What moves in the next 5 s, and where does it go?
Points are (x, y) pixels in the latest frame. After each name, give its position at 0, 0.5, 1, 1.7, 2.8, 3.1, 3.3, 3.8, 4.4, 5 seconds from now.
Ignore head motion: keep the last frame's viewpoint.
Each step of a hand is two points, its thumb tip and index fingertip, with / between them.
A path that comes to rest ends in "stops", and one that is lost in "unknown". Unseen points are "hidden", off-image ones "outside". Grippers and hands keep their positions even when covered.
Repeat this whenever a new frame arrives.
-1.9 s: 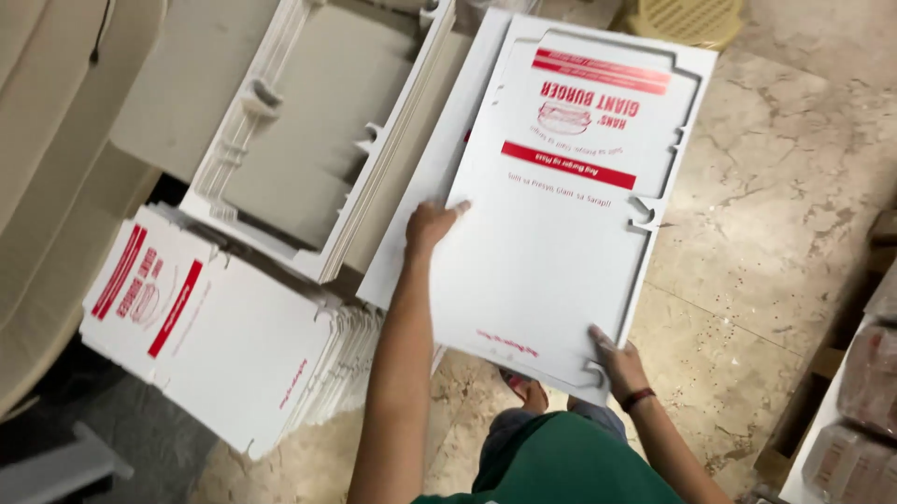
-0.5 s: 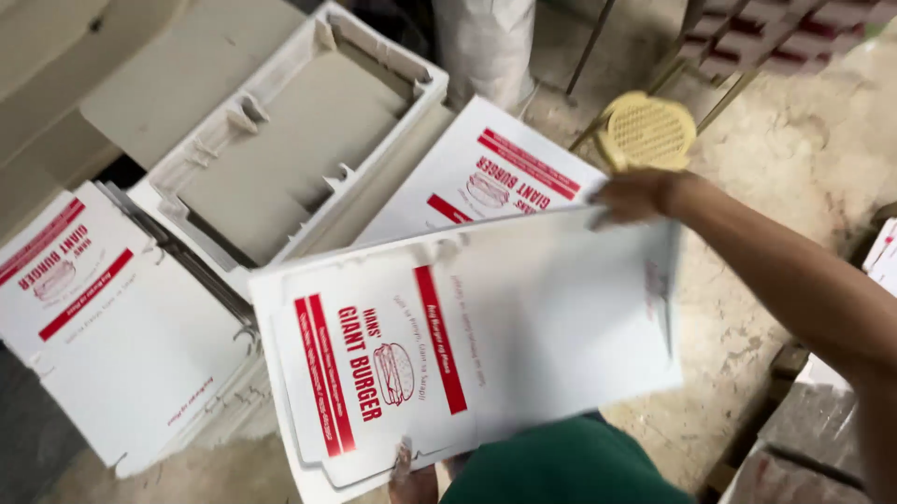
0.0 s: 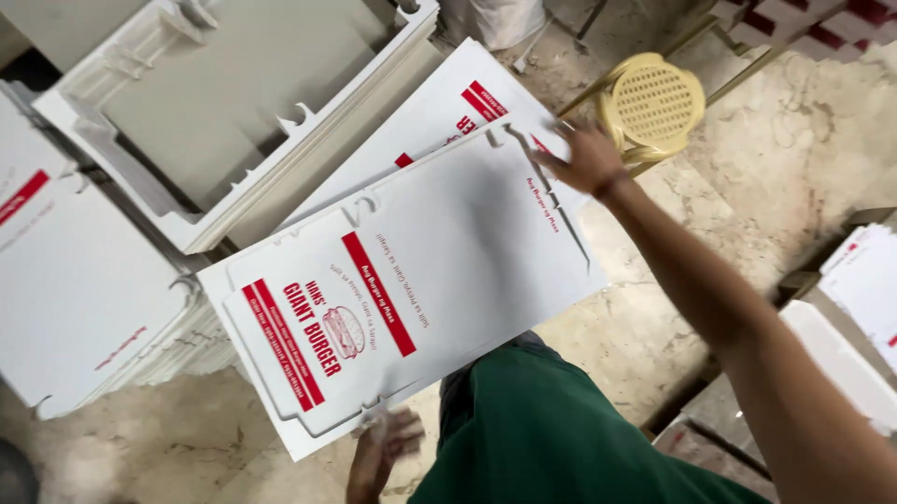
stack of printed white burger box sheets: (406, 287) (404, 262) (419, 242) (421, 235) (414, 253) (413, 248) (427, 238) (439, 250) (429, 250) (422, 242)
left hand: (386, 397)/(398, 396) (566, 254)/(544, 215) (572, 234)/(552, 191) (571, 236)/(554, 188) (500, 264)/(502, 223) (446, 330)/(438, 273) (458, 328)/(442, 271) (459, 329)/(448, 265) (439, 328)/(446, 276) (433, 333)/(435, 286)
right hand: (532, 166)/(543, 144) (572, 228)/(582, 234) (578, 218)/(596, 222) (578, 235)/(587, 261) (594, 237)/(586, 255) (475, 311)/(476, 330) (471, 330)/(474, 330) (472, 320)/(483, 341) (476, 319)/(483, 351) (482, 329)/(479, 338)

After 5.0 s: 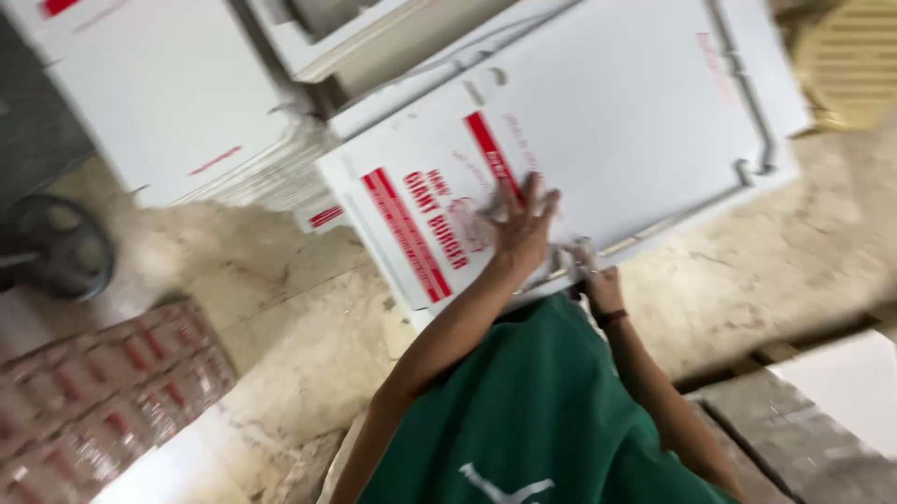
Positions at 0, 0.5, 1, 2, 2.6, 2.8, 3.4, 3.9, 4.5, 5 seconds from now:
stack of printed white burger box sheets: (554, 147) (562, 173) (553, 169) (570, 164) (547, 168) (547, 170) (570, 168) (597, 157) (571, 161) (569, 160)
bundle of white cardboard offcut frames: hidden hidden hidden hidden hidden hidden (589, 167) (567, 131) (580, 162) (571, 167)
left hand: (537, 249)/(557, 201) (409, 305)/(388, 275) (418, 271)/(402, 257) (393, 267)/(365, 273) (395, 286)/(392, 288) (394, 278)/(390, 285) (388, 274)/(383, 276) (258, 230)/(257, 228) (406, 278)/(403, 280) (417, 289)/(418, 289)
right hand: (584, 261)/(574, 269) (684, 258)/(676, 262) (750, 166)/(767, 172) (766, 159)/(790, 144) (752, 159)/(767, 145) (758, 164)/(768, 150) (813, 108)/(824, 121) outside (799, 135)/(812, 141) (774, 154)/(793, 150)

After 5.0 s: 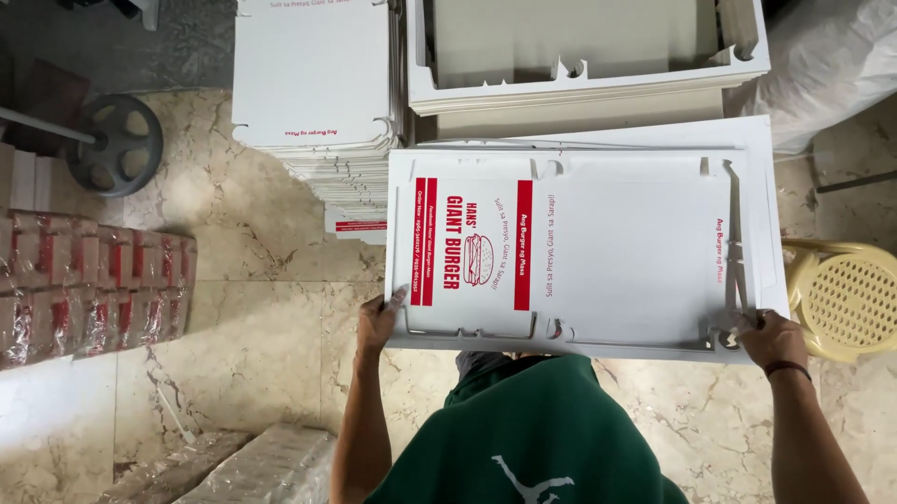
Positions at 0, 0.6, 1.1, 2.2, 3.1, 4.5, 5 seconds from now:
stack of printed white burger box sheets: (572, 249) (574, 253) (577, 247) (546, 244) (550, 257) (559, 239) (559, 239)
bundle of white cardboard offcut frames: (572, 255) (563, 256) (564, 255) (528, 247) (549, 275) (611, 275) (654, 38)
left hand: (405, 294)/(405, 296) (398, 299)/(403, 290) (402, 294)/(401, 301) (344, 285)/(343, 275) (366, 320)/(368, 317) (298, 261)/(291, 255) outside
right hand: (734, 318)/(752, 324) (740, 321)/(752, 321) (743, 316)/(757, 312) (717, 309)/(724, 310) (734, 338)/(742, 334) outside outside

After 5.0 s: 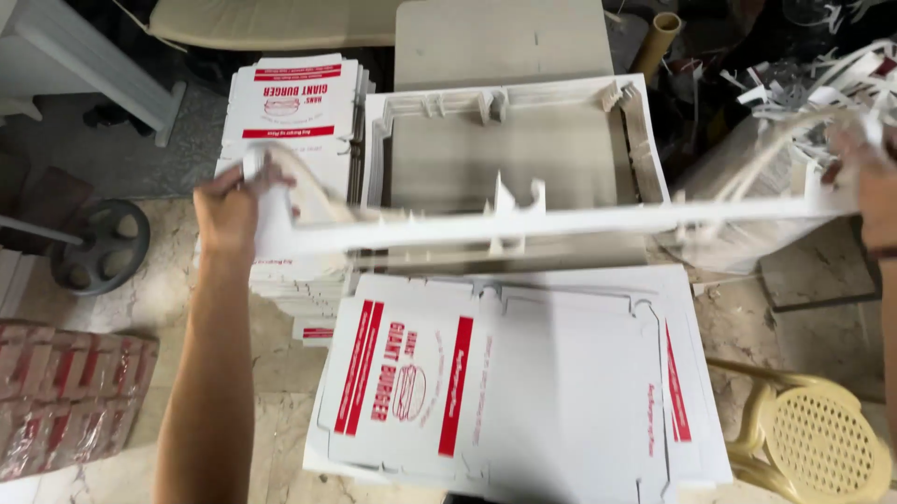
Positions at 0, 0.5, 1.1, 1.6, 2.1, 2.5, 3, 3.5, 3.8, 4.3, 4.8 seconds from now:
bundle of white cardboard offcut frames: (554, 217) (534, 122) (506, 163) (518, 153) (520, 163) (524, 170) (527, 176) (523, 185) (512, 170) stops
single thin white cardboard offcut frame: hidden hidden hidden hidden hidden hidden hidden hidden hidden (520, 388) (513, 368)
left hand: (280, 170)/(282, 170) (343, 143)/(333, 136) (366, 197)/(364, 204) (400, 215)/(381, 169) (399, 243)/(396, 239) (411, 115)/(424, 93) (413, 106)/(420, 102) (400, 131)/(400, 122) (351, 305)/(339, 283) (320, 398)/(331, 380) (335, 344)/(335, 332)

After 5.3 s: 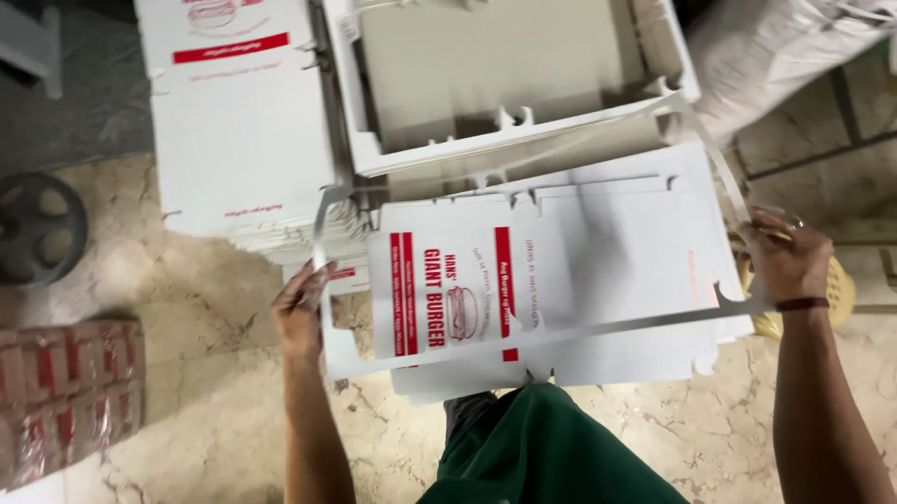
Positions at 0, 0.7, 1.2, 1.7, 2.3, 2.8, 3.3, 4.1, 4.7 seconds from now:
single thin white cardboard offcut frame: (533, 238) (611, 135) outside (525, 11) outside outside outside outside outside
left hand: (326, 281)/(319, 264) (303, 120)/(281, 101) (306, 5)/outside (357, 67)/(344, 68) (329, 16)/(318, 10) outside outside outside outside
right hand: (743, 230)/(748, 222) (842, 43)/(849, 38) outside (691, 28)/(696, 18) outside outside outside outside outside

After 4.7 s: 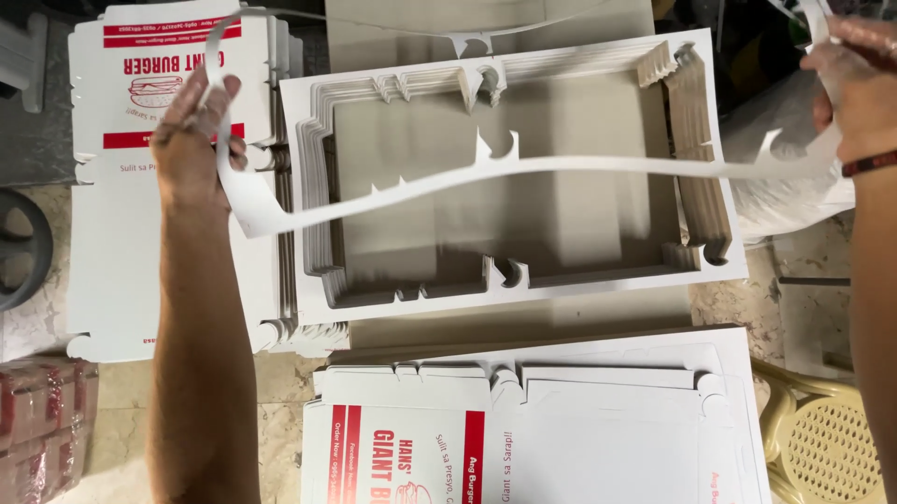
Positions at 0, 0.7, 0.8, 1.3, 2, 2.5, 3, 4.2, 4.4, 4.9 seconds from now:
single thin white cardboard offcut frame: (519, 105) (512, 161) (513, 162) (505, 173) (502, 167) (513, 172) (507, 170) (510, 180) (512, 181) (491, 180)
left hand: (217, 90)/(205, 62) (260, 173)/(252, 157) (263, 178)/(254, 162) (283, 193)/(272, 183) (301, 220)/(277, 197) (340, 278)/(316, 220) (345, 322)/(364, 279) (334, 320)/(339, 285) (342, 320)/(333, 281) (314, 194)/(293, 179)
right hand: (816, 51)/(819, 69) (781, 145)/(782, 143) (774, 153)/(777, 149) (734, 188)/(737, 175) (724, 186)/(726, 178) (734, 218)/(725, 189) (674, 284)/(682, 267) (667, 281)/(666, 267) (664, 287)/(662, 251) (731, 148)/(735, 147)

